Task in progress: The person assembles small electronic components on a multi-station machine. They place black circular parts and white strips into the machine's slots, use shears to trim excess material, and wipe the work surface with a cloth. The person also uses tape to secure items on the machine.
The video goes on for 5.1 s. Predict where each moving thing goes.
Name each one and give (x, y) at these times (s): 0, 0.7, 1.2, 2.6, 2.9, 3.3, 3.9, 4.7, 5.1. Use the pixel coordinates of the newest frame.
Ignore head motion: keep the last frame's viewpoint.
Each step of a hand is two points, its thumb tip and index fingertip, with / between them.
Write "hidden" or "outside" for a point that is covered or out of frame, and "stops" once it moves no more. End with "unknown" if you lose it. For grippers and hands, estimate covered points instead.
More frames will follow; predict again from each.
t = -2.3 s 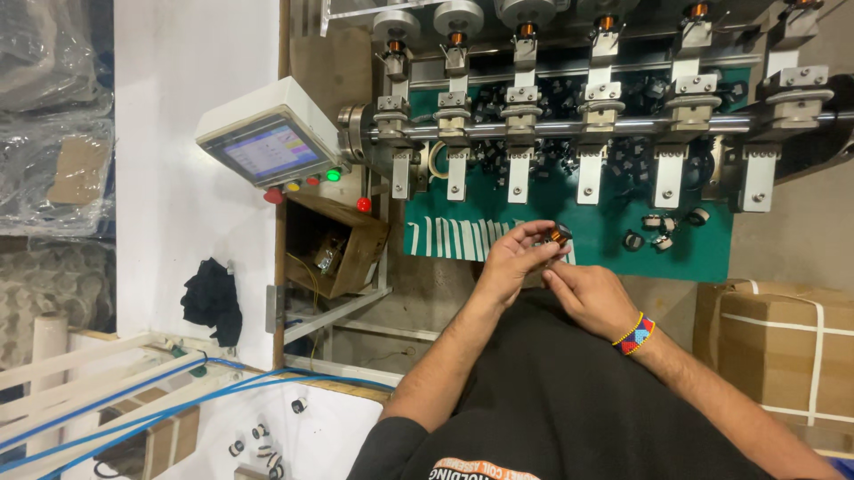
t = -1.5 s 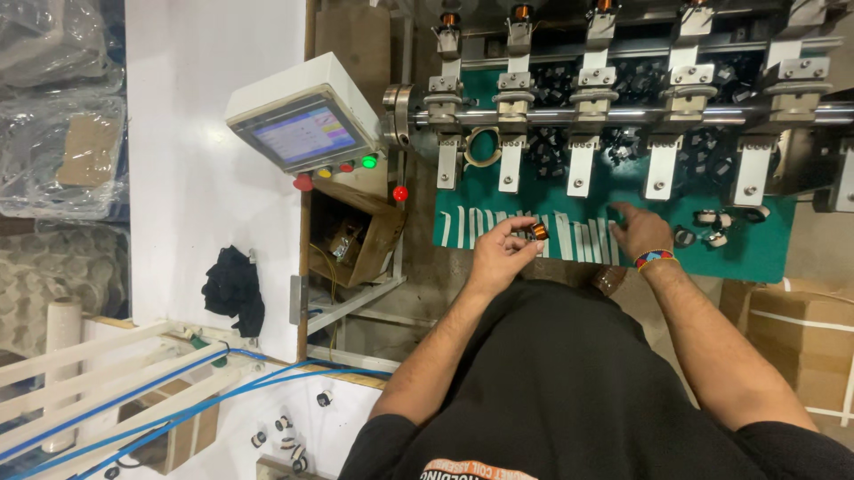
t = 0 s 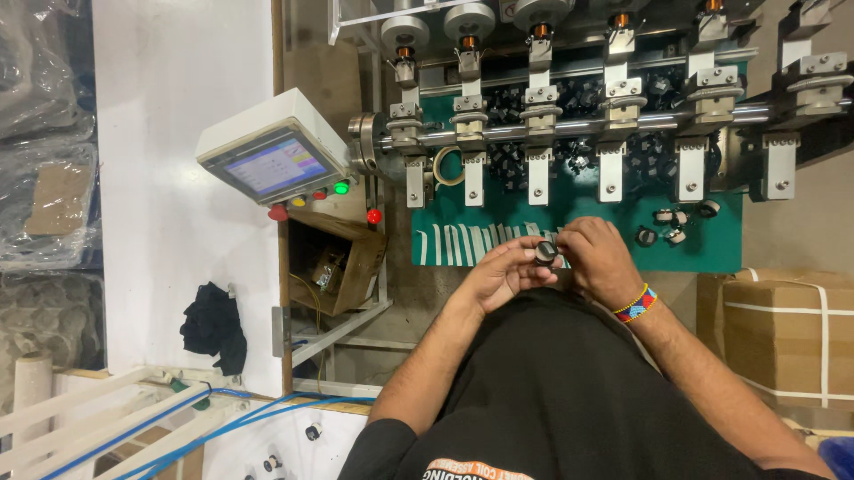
copper-wound black coil: (546, 251) (574, 263) (641, 272) hidden hidden hidden hidden hidden hidden
white tape strip: (552, 245) (578, 265) hidden hidden hidden hidden hidden hidden hidden
handful of black bobbins: hidden hidden hidden hidden hidden hidden (487, 228) (507, 205) (554, 252)
left hand: (529, 252)/(544, 243) (574, 282)/(574, 228) (618, 270)/(598, 239) (531, 201)/(524, 165) (529, 201)/(521, 170) (525, 195)/(511, 174) (471, 196)/(505, 194) (526, 201)/(521, 195) (566, 227)/(576, 234)
right hand: (563, 251)/(560, 239) (588, 261)/(589, 254) (641, 275)/(647, 263) (630, 330)/(632, 329) (624, 331)/(623, 330) (618, 320)/(620, 321) (571, 258)/(573, 255) (565, 270)/(567, 267) (576, 247)/(582, 230)

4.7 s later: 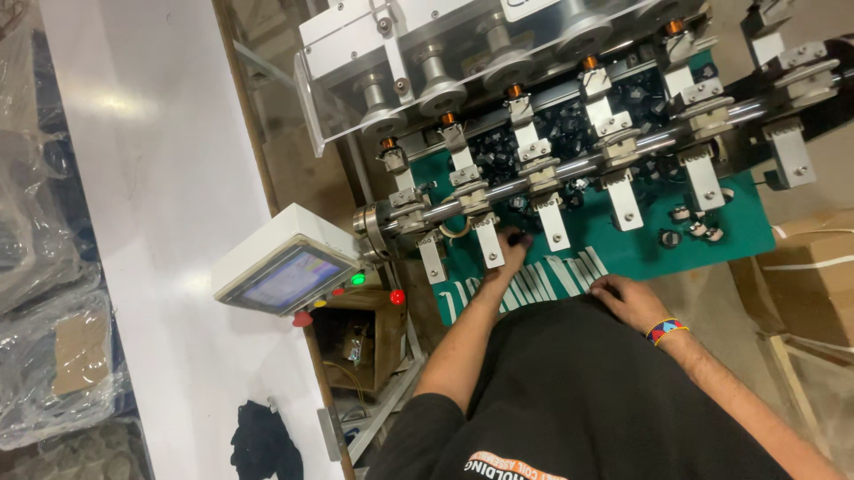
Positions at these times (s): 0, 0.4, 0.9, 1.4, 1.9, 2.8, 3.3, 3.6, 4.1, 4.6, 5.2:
handful of black bobbins: (515, 240) (578, 276) (608, 272) (626, 268) (638, 267) (596, 284) (582, 284) (560, 297) (571, 282) (569, 300) (553, 309)
black plastic bobbin: hidden (606, 254) (766, 197) (760, 193) (784, 193) stops
black plastic bobbin: hidden hidden hidden hidden (715, 253) (694, 215) (707, 216) stops
black plastic bobbin: hidden hidden hidden hidden hidden hidden (628, 253) (624, 235) stops
black plastic bobbin: hidden hidden hidden hidden hidden hidden hidden hidden (590, 271) (582, 287) (554, 279)
left hand: (532, 231)/(525, 226) (581, 249)/(593, 252) (611, 255)/(612, 237) (629, 253)/(622, 238) (648, 244)/(636, 242) (593, 257)/(596, 265) (572, 249)/(579, 251) (553, 275)/(552, 272) (568, 261)/(560, 259) (568, 275)/(576, 288) (552, 277)/(558, 265)
right hand: (593, 289)/(593, 284) (598, 266)/(599, 247) (744, 197)/(729, 196) (730, 190)/(718, 193) (663, 264)/(656, 237) (664, 215)/(659, 213) (612, 250)/(602, 240) (613, 233)/(604, 225) (595, 277)/(587, 256) (575, 263)/(563, 258) (559, 283)/(557, 263)

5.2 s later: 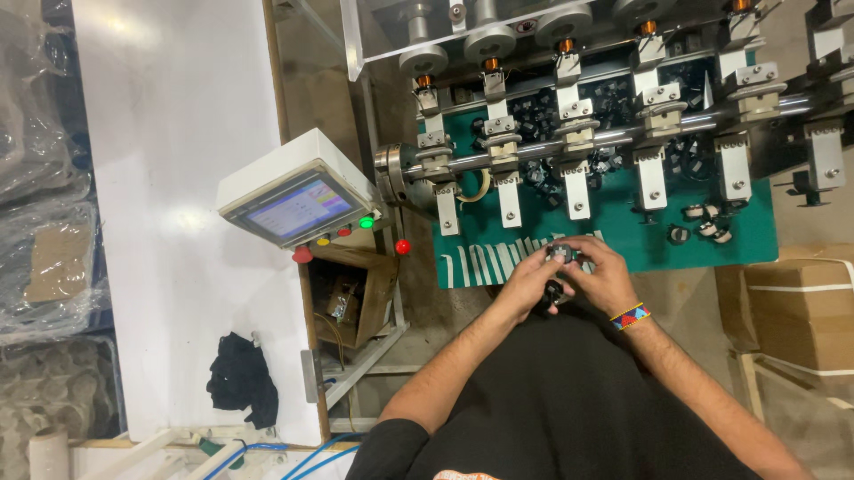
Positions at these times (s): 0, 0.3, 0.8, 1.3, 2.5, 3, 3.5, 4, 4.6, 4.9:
handful of black bobbins: (554, 287) (529, 286) (523, 272) (509, 289) hidden hidden hidden hidden hidden hidden
black plastic bobbin: (564, 253) (576, 230) (577, 227) (577, 227) (577, 227) (577, 227) (577, 227) (577, 227) (577, 227) hidden
black plastic bobbin: hidden hidden (524, 263) (518, 256) (510, 235) (510, 235) (510, 235) (510, 235) (510, 235) hidden
black plastic bobbin: hidden hidden hidden hidden (454, 260) (455, 245) (449, 242) (449, 242) hidden hidden
bunch of white-taped black coils: (703, 224) (703, 224) (703, 224) (703, 224) (703, 224) (703, 224) (703, 224) (708, 224) (686, 213) (687, 207)
left hand: (559, 255)/(565, 246) (538, 265)/(547, 260) (520, 247)/(533, 258) (512, 245)/(526, 261) (469, 264)/(458, 245) (458, 252)/(459, 242) (455, 251)/(459, 245) (465, 327)/(459, 339) (507, 329)/(505, 335) (523, 378)/(517, 387)
right hand: (564, 263)/(565, 243) (583, 233)/(578, 229) (564, 246)/(560, 235) (526, 266)/(530, 247) (475, 255)/(470, 252) (468, 238)/(466, 238) (474, 262)/(475, 256) (675, 204)/(717, 196) (653, 230)/(660, 211) (653, 230)/(658, 207)

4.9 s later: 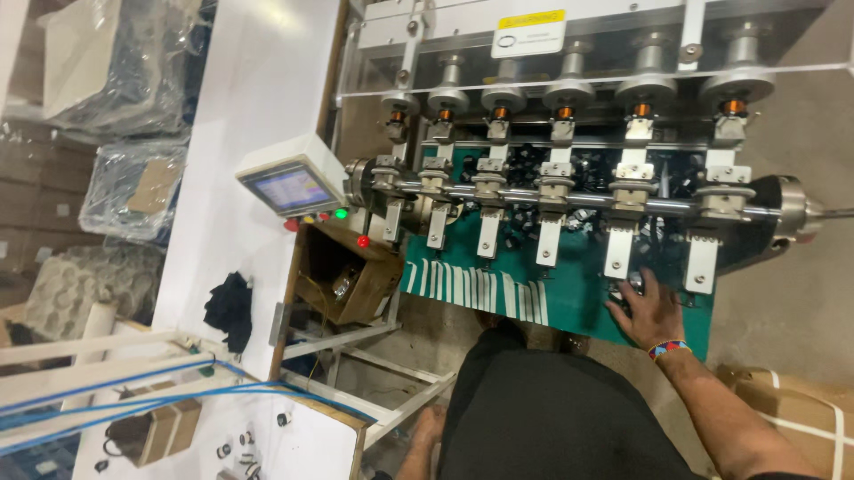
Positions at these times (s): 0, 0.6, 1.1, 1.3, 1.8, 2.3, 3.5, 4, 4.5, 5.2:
black cloth: (229, 311) (229, 311) (229, 311) (229, 311) (229, 311) (229, 311) (372, 334) (358, 304) (413, 326) (495, 291)
bunch of white-taped black coils: (631, 287) (623, 289) (607, 302) (530, 310) (358, 430) (259, 451) stops
left hand: (457, 399)/(452, 406) (461, 384)/(457, 389) (447, 389)/(444, 395) (443, 397)/(443, 401) (418, 427)/(424, 425) (377, 369)/(372, 358) (322, 361)/(317, 328) (329, 340)/(368, 304) (417, 359)/(436, 326) (490, 351)/(481, 270)
right hand: (610, 302)/(621, 281) (611, 303)/(618, 286) (590, 280)/(594, 280) (527, 299)/(529, 298) (374, 432)/(365, 423) (329, 391)/(319, 382) (401, 305)/(396, 296) (339, 354)/(337, 309) (418, 303)/(421, 297) (569, 286)/(493, 280)

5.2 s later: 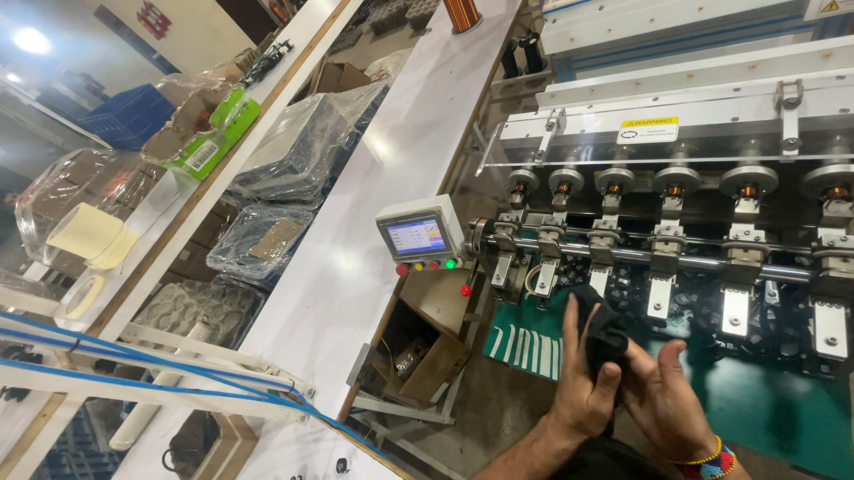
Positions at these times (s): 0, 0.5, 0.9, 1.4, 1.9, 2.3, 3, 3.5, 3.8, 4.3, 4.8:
black cloth: (600, 340) (596, 357) (602, 352) (620, 373) (611, 342) (637, 332) (699, 369) (795, 438) (761, 425) (718, 408) (718, 407)
left hand: (609, 370)/(595, 307) (594, 328)/(598, 333) (591, 337)/(602, 307) (629, 353)/(631, 349) (610, 338)/(604, 307) (621, 392)/(668, 334) (691, 417)/(704, 391) (559, 443)/(547, 428) (512, 465)/outside (507, 460)/(503, 474) (515, 467)/outside
right hand: (680, 337)/(596, 334) (629, 369)/(592, 345) (615, 369)/(600, 342) (616, 373)/(597, 373) (619, 375)/(618, 342) (634, 356)/(649, 309) (721, 340)/(697, 341) (791, 424)/(835, 409) (727, 397)/(761, 375) (692, 384)/(690, 356) (694, 387)/(695, 351)

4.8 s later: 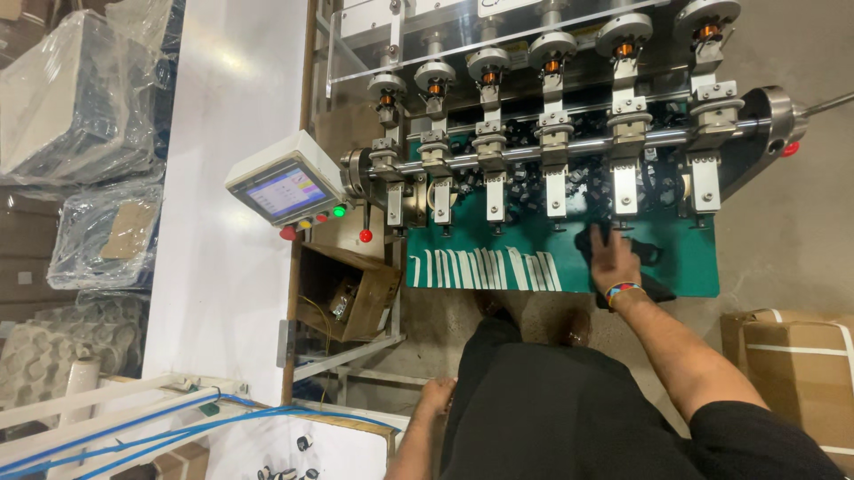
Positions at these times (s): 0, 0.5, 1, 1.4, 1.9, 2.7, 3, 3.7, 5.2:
black cloth: (617, 261) (685, 283) (532, 289) (490, 310) (264, 346) (239, 368) stops
roll of masking tape: (434, 194) (434, 194) (434, 194) (434, 194) (434, 194) (451, 226) (527, 287) (634, 320) (596, 320)
left hand: (462, 370)/(462, 386) (489, 334)/(484, 331) (525, 289)/(510, 264) (469, 299)/(471, 287) (264, 343)/(245, 344) (442, 288)/(430, 270) (525, 297)/(519, 278) (621, 254)/(616, 259) (586, 322)/(574, 299)
right hand: (595, 251)/(592, 217) (682, 274)/(696, 247) (524, 279)/(532, 266) (484, 305)/(488, 301) (515, 278)/(507, 267) (462, 250)/(460, 238) (530, 307)/(533, 298) (630, 303)/(617, 323) (575, 313)/(580, 310)

